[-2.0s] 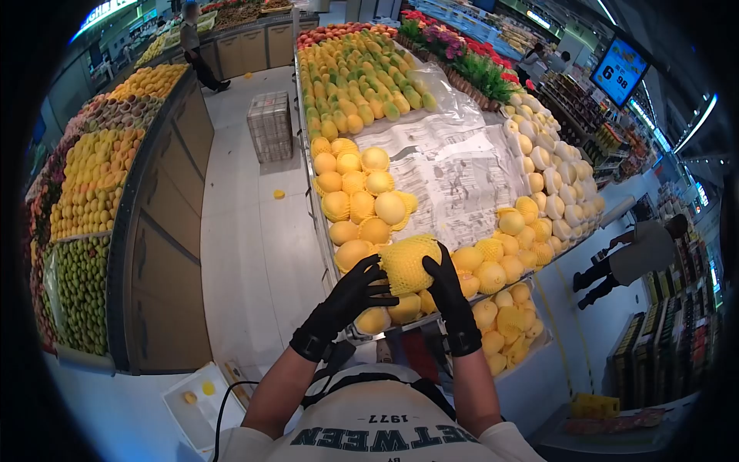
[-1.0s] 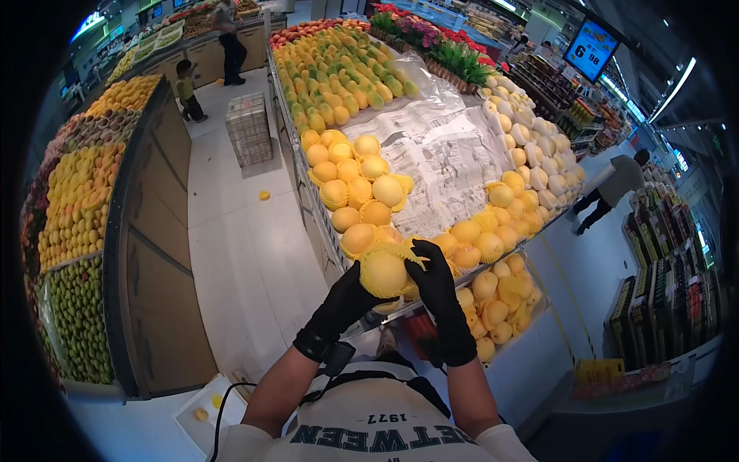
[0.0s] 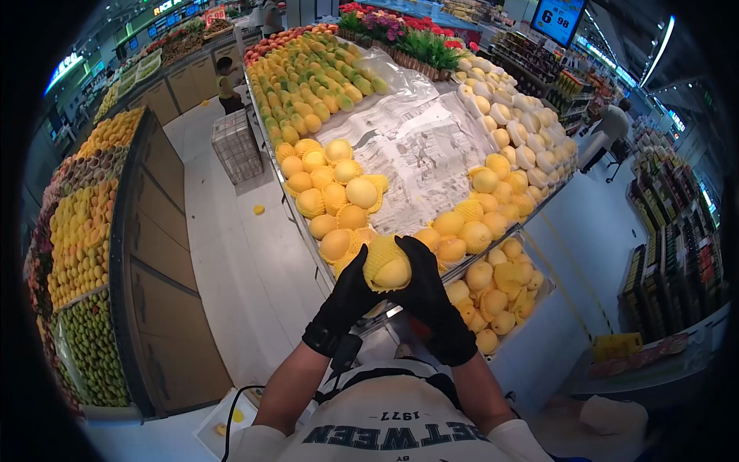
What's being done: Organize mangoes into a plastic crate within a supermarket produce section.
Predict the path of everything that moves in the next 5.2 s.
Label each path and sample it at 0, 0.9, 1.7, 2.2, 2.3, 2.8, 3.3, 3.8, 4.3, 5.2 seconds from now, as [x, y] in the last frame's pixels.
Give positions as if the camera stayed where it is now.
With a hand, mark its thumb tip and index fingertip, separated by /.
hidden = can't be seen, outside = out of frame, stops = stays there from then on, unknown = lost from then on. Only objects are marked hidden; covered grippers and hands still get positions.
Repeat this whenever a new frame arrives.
yellow round mango: [389, 267] [451, 255] [478, 251] [453, 214] [452, 214] [442, 234] [450, 278] [495, 320] [542, 346] [539, 309]
yellow foam net sleeve: [381, 256] [429, 247] [392, 230] [369, 230] [366, 230] [366, 229] [389, 252] [431, 281] [483, 321] [456, 282]
left hand: [397, 279]/[393, 247] [417, 243]/[431, 233] [399, 233]/[387, 216] [372, 231]/[364, 215] [370, 233]/[362, 216] [371, 231]/[364, 214] [395, 267]/[399, 250] [438, 292]/[443, 281] [486, 329]/[489, 317] [461, 288]/[461, 277]
right hand: [388, 288]/[406, 241] [466, 254]/[453, 245] [494, 231]/[464, 227] [451, 218]/[459, 191] [472, 205]/[446, 196] [427, 244]/[439, 222] [464, 280]/[455, 266] [505, 321]/[495, 307] [550, 348]/[540, 334] [536, 312]/[537, 304]

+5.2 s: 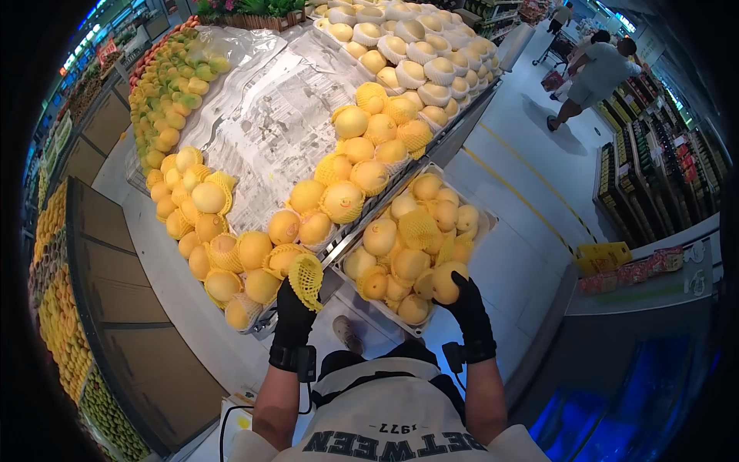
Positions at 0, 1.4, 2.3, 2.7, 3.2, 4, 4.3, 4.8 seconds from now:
yellow round mango: [448, 282] [468, 232] [424, 224] [410, 226] stops
yellow foam net sleeve: [305, 281] [391, 277] [393, 247] [379, 267] [416, 254] [419, 196] stops
left hand: [315, 285]/[311, 271] [400, 270]/[391, 259] [402, 240]/[395, 231] [383, 259]/[375, 253] [423, 239]/[416, 232] [363, 295]/[357, 284] [331, 304]/[340, 313] [264, 364]/[275, 382]
right hand: [445, 287]/[450, 270] [470, 222]/[468, 219] [425, 222]/[431, 212] [409, 233]/[422, 218] [438, 237]/[433, 234] [458, 210]/[456, 210] [466, 234]/[463, 237] [428, 293]/[433, 295]

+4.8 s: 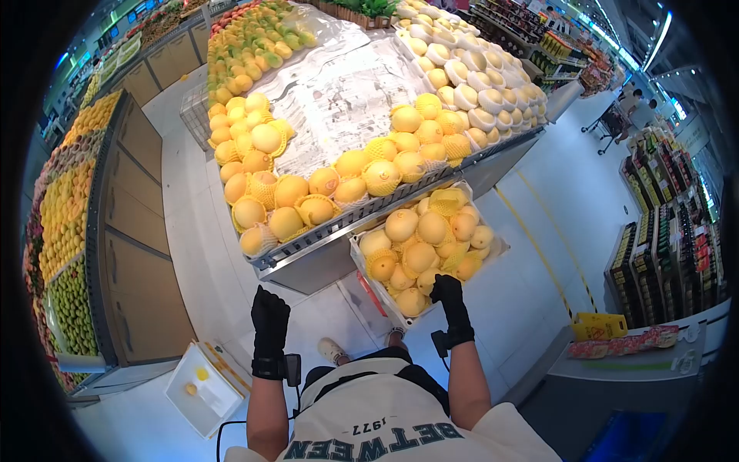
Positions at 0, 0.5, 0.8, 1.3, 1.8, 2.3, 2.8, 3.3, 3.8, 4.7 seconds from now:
yellow foam net sleeve: [282, 132] [282, 132] [282, 132] [282, 132] [282, 132] [282, 132] [282, 132] hidden hidden [276, 151]
left hand: [261, 287]/[263, 307] [215, 307]/[223, 314] [212, 318]/[219, 320] [195, 301]/[200, 305] [195, 230]/[198, 232] [210, 184]/[211, 188] [212, 175]/[211, 178] [201, 184]/[199, 186] [204, 183]/[204, 182] [195, 186]/[196, 186]
right hand: [430, 282]/[434, 287] [392, 275]/[389, 279] [359, 266]/[359, 281] [344, 246]/[339, 243] [328, 162]/[327, 166] [322, 146]/[322, 148] [287, 150]/[301, 127] [256, 147]/[271, 111] [255, 145]/[263, 123] [269, 134]/[278, 120]

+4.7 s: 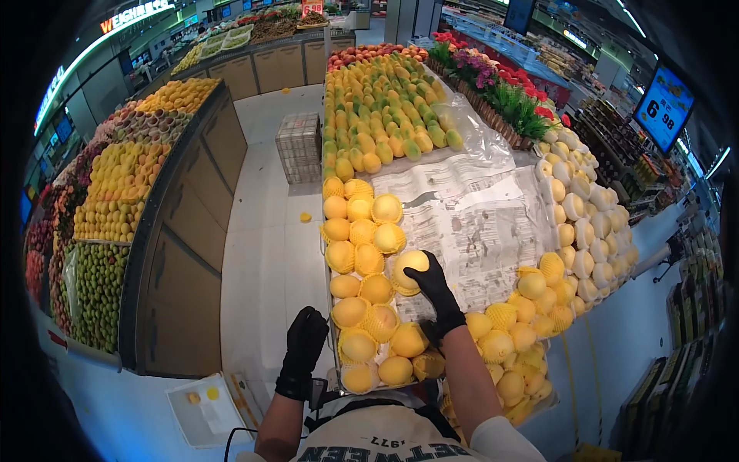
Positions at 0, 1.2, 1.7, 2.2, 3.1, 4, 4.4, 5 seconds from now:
pale yellow round mango: [412, 268] [385, 298] [388, 297] [406, 306] [442, 303] [415, 319] [417, 343] [455, 369]
yellow foam net sleeve: [402, 283] [419, 299] [420, 291] [398, 275] [381, 288] [368, 310] [355, 311] [376, 331]
left hand: [310, 312]/[312, 315] [400, 338]/[393, 295] [401, 324]/[394, 288] [380, 300]/[378, 277] [366, 301]/[368, 285] [352, 309]/[359, 308] [335, 305]/[346, 308] [375, 338]/[381, 323]
right hand: [405, 270]/[417, 252] [432, 309]/[439, 291] [427, 315]/[444, 292] [388, 327]/[420, 290] [443, 314]/[437, 298] [421, 324]/[415, 307] [393, 354]/[417, 330] [472, 383]/[463, 360]

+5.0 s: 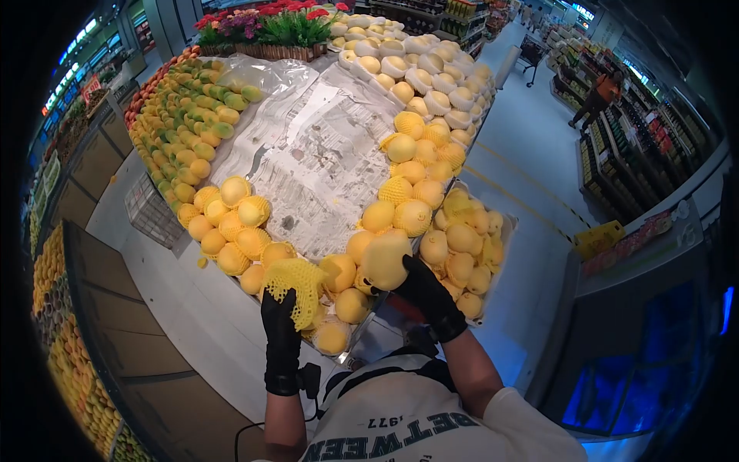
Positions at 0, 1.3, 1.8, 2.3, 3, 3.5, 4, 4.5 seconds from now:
pale yellow round mango: [387, 261] [534, 261] [530, 267] [526, 250] [499, 234] [500, 234] [493, 239] [499, 235]
yellow foam net sleeve: [293, 289] [441, 280] [473, 277] [492, 249] [478, 252] stops
left hand: [293, 293]/[289, 278] [461, 271]/[458, 269] [489, 262]/[483, 262] [504, 241]/[502, 240] [492, 238]/[488, 235] [481, 239]/[478, 235] [477, 243]/[475, 239] [475, 246]/[472, 240]
right hand: [406, 259]/[384, 248] [545, 256]/[535, 254] [539, 260]/[531, 259] [531, 243]/[528, 243] [497, 227]/[504, 232] [498, 228]/[508, 225] [500, 229]/[506, 231] [504, 232]/[512, 229]

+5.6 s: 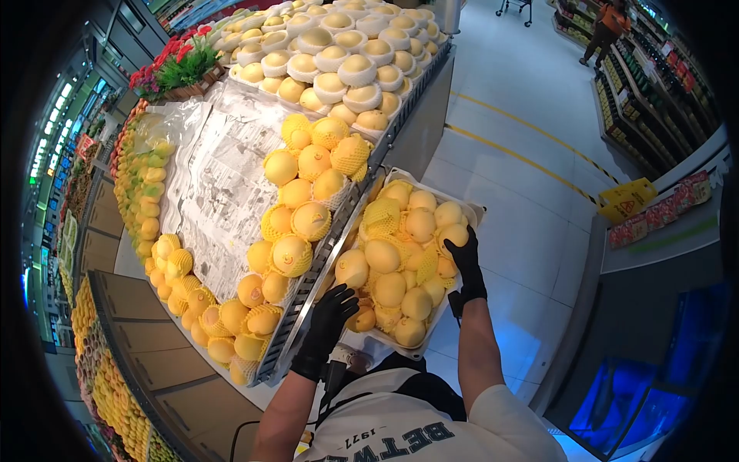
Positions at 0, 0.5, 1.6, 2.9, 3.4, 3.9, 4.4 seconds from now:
left hand: [337, 298]/[346, 287] [335, 299]/[343, 288] [350, 301]/[354, 289] [330, 306]/[338, 295] [283, 321]/[291, 320] [220, 334]/[227, 338] [196, 359]/[198, 350]
right hand: [443, 242]/[466, 223] [448, 238]/[467, 223] [474, 240]/[482, 236] [485, 257]/[488, 249] [469, 265]/[469, 266] [440, 287]/[441, 282] [381, 286]/[382, 287]

